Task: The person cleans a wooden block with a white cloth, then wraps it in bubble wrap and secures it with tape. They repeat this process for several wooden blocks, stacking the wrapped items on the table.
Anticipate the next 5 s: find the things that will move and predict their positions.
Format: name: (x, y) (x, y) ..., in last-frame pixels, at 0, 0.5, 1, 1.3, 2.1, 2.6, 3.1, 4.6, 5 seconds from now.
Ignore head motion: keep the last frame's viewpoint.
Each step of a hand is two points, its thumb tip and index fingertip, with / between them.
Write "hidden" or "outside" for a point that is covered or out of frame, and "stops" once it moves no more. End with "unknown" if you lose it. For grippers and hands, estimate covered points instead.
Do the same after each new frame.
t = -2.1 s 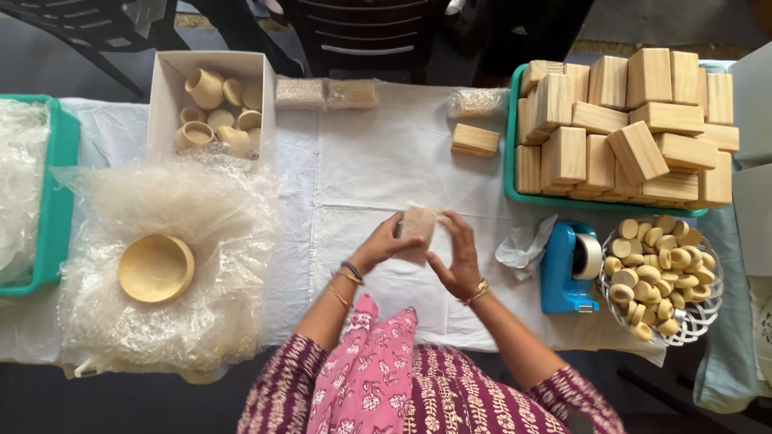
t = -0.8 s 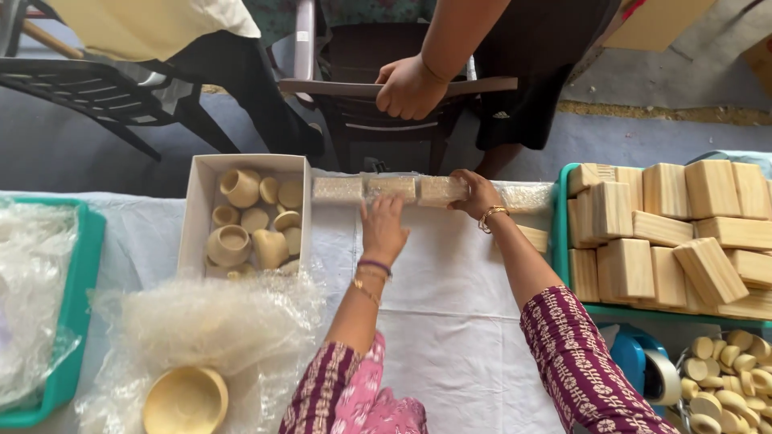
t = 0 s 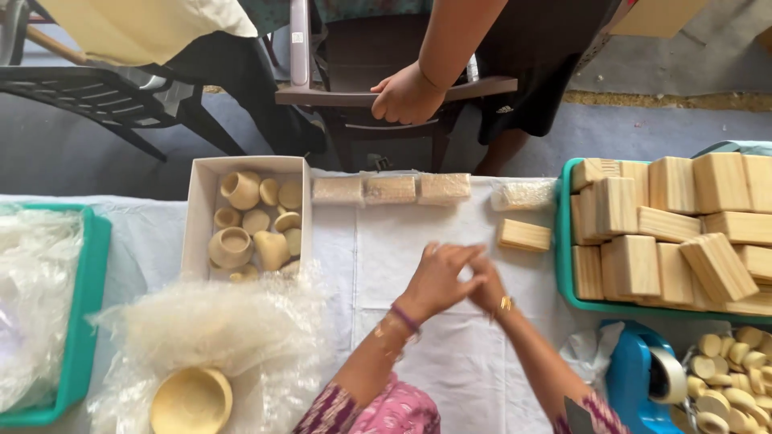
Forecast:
white cloth: (587, 356) (587, 356) (587, 356) (587, 356) (576, 348) (569, 343) (435, 332) (455, 319) (504, 309)
wooden block box with swivel lid: (635, 266) (635, 266) (635, 266) (635, 266) (566, 323) (454, 327) (456, 312) (442, 324) (466, 334)
left hand: (482, 277)/(480, 244) (417, 420)/(408, 380) outside/(303, 423) (486, 377)/(481, 352) (550, 296)/(534, 280) (455, 334)/(425, 301) (442, 326)/(433, 306) (449, 337)/(437, 312) (466, 348)/(450, 320)
right hand: (456, 279)/(455, 256) (448, 384)/(443, 368) (436, 373)/(435, 369) (608, 334)/(613, 332) (572, 352)/(612, 319) (576, 359)/(577, 345) (444, 335)/(447, 326) (450, 328)/(453, 321) (498, 310)/(506, 296)

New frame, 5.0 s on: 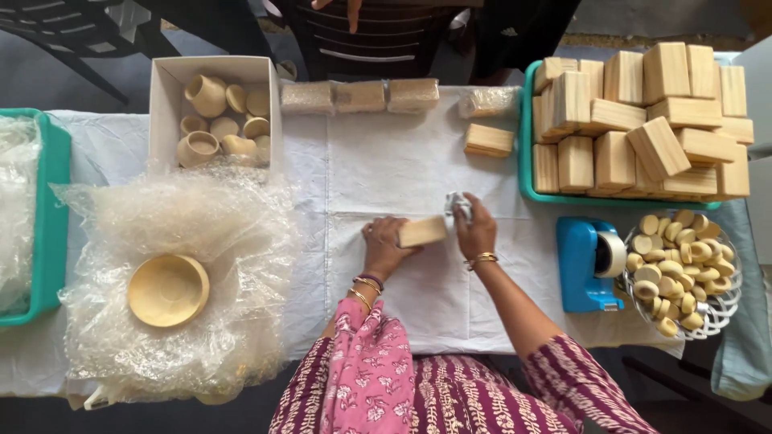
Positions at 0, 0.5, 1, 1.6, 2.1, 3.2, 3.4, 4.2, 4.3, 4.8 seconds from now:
white cloth: (457, 209) (438, 228) (412, 238) (478, 232) (463, 257) (408, 239) (420, 231) (409, 243) (417, 222) (400, 242)
wooden block box with swivel lid: (421, 230) (426, 239) (436, 233) (441, 234) (457, 234) (386, 243) (394, 255) (406, 270) (413, 267) (409, 225)
left hand: (422, 246)/(407, 221) (430, 250)/(419, 228) (416, 242)/(415, 224) (454, 234)/(436, 221) (440, 221)/(453, 215) (387, 227)/(395, 215) (388, 231)/(397, 226) (397, 244)/(424, 240) (401, 243)/(427, 234) (392, 219)/(423, 221)
right hand: (452, 210)/(460, 198) (438, 231)/(440, 227) (420, 250)/(417, 238) (479, 235)/(478, 223) (477, 260)/(478, 249) (411, 246)/(412, 235) (417, 237)/(421, 224) (416, 262)/(413, 247) (422, 247)/(422, 232) (414, 254)/(414, 241)

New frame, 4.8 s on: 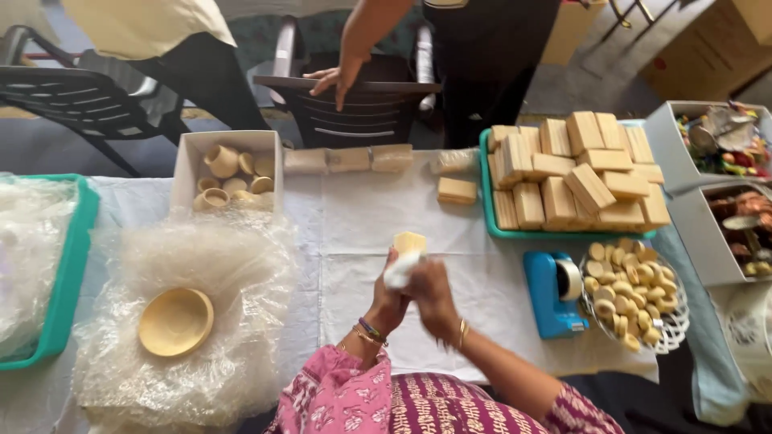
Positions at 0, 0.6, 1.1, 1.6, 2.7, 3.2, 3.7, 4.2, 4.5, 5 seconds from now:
white cloth: (402, 270) (417, 229) (398, 247) (405, 222) (409, 263) (432, 228) (417, 253) (413, 251) (422, 256) (434, 262)
wooden block box with swivel lid: (409, 254) (412, 269) (408, 268) (412, 273) (409, 267) (420, 272) (399, 251) (397, 255) (403, 249) (404, 256)
left hand: (392, 254)/(419, 256) (395, 254)/(412, 245) (402, 269)/(405, 251) (407, 262)/(407, 246) (398, 255)/(411, 252) (407, 259)/(409, 247) (391, 248)/(382, 233) (392, 252)/(394, 239) (395, 245)/(389, 233) (406, 241)/(401, 225)
right hand: (415, 280)/(414, 269) (410, 247)/(417, 224) (407, 251)/(402, 235) (420, 225)/(416, 215) (420, 257)/(419, 255) (433, 238)/(435, 225) (416, 257)/(408, 252) (418, 261)/(412, 256) (421, 251)/(412, 254) (443, 232)/(445, 230)

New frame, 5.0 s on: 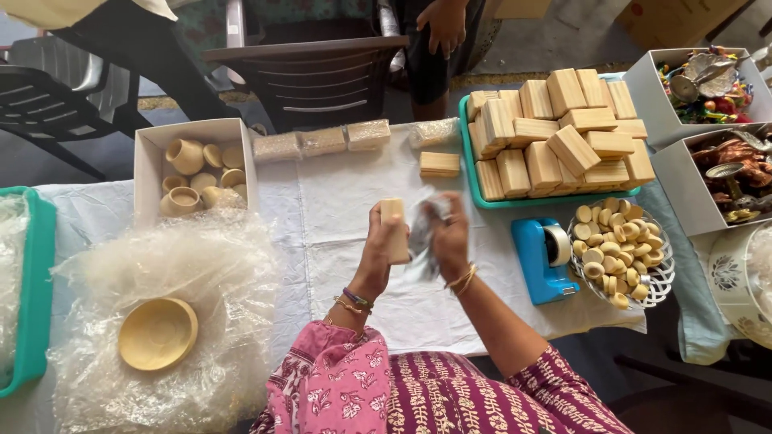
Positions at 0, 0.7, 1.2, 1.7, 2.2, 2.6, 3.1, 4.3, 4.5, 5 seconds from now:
white cloth: (426, 235) (385, 246) (405, 230) (432, 244) (458, 208) (404, 236) (441, 210) (432, 201) (430, 204) (399, 227)
wooden block box with swivel lid: (394, 231) (393, 230) (396, 239) (417, 225) (406, 225) (420, 228) (411, 232) (416, 240) (419, 246) (393, 233)
left hand: (395, 216)/(390, 200) (368, 221)/(397, 216) (381, 220)/(396, 212) (423, 252)/(398, 211) (422, 244)/(398, 212) (425, 253)/(406, 221) (426, 255)/(400, 217) (416, 248)/(406, 230) (409, 242)/(422, 242) (378, 230)/(399, 230)
right hand: (432, 203)/(435, 201) (397, 240)/(397, 234) (412, 222)/(410, 215) (433, 215)/(423, 208) (450, 208)/(439, 207) (421, 239)/(421, 230) (446, 208)/(444, 201) (447, 206)/(442, 202) (432, 206)/(433, 202) (400, 242)/(405, 226)

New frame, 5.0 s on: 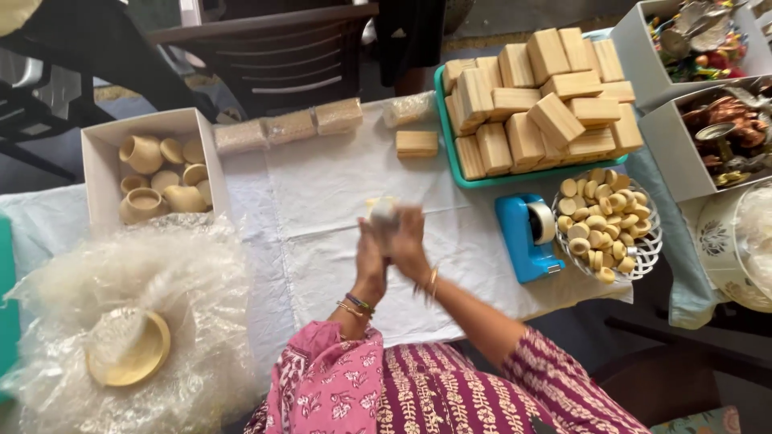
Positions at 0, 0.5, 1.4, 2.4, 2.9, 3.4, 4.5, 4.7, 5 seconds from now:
white cloth: (384, 217) (392, 219) (431, 211) (367, 232) (384, 249) (398, 264) (381, 251) (388, 259) (459, 237)
wooden block box with swivel lid: (379, 222) (376, 208) (386, 215) (375, 252) (363, 227) (358, 216) (364, 222) (361, 225) (352, 243)
left hand: (362, 221)/(385, 217) (369, 212)/(379, 206) (355, 200)/(342, 194) (345, 195)/(368, 207) (388, 221)/(364, 219) (383, 214)/(359, 206) (377, 204)/(370, 216) (379, 217)/(362, 214) (316, 198)/(349, 203)
right hand: (385, 233)/(389, 215) (401, 224)/(399, 201) (412, 222)/(417, 189) (387, 243)/(370, 230) (376, 235)/(378, 238) (402, 259)/(398, 260) (384, 259)/(381, 254) (389, 257)/(383, 262) (465, 245)/(465, 241)

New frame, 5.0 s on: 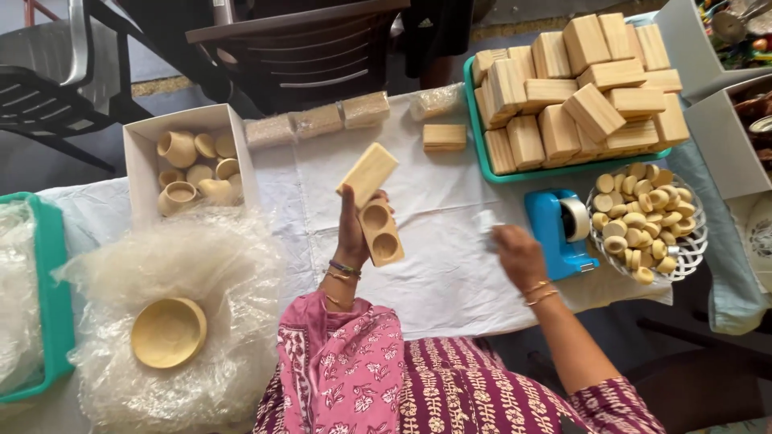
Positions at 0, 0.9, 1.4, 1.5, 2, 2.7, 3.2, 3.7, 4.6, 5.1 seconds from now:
white cloth: (489, 229) (526, 240) stops
wooden block box with swivel lid: (380, 233) (404, 227) (405, 220) (408, 217) (408, 217) (409, 219) (409, 225) (409, 224) (401, 227) (402, 226)
small round wooden cup: hidden hidden hidden hidden (613, 239) (399, 221) (400, 224) (401, 227) (391, 229) (391, 229)
left hand: (345, 187)/(377, 193) (407, 243)/(403, 213) (406, 243)/(400, 205) (400, 256)/(384, 214) (362, 336)/(372, 301) (422, 239)/(416, 226) (391, 230)/(392, 222) (411, 223)/(408, 212) (395, 244)/(387, 217) (393, 245)/(388, 216)
right hand: (494, 237)/(494, 233) (442, 223)/(444, 191) (458, 222)/(457, 177) (499, 198)/(510, 166) (608, 242)/(623, 240) (428, 235)/(432, 231) (550, 210)/(554, 207) (589, 222)/(604, 219) (414, 234)/(413, 220) (430, 221)/(430, 184)

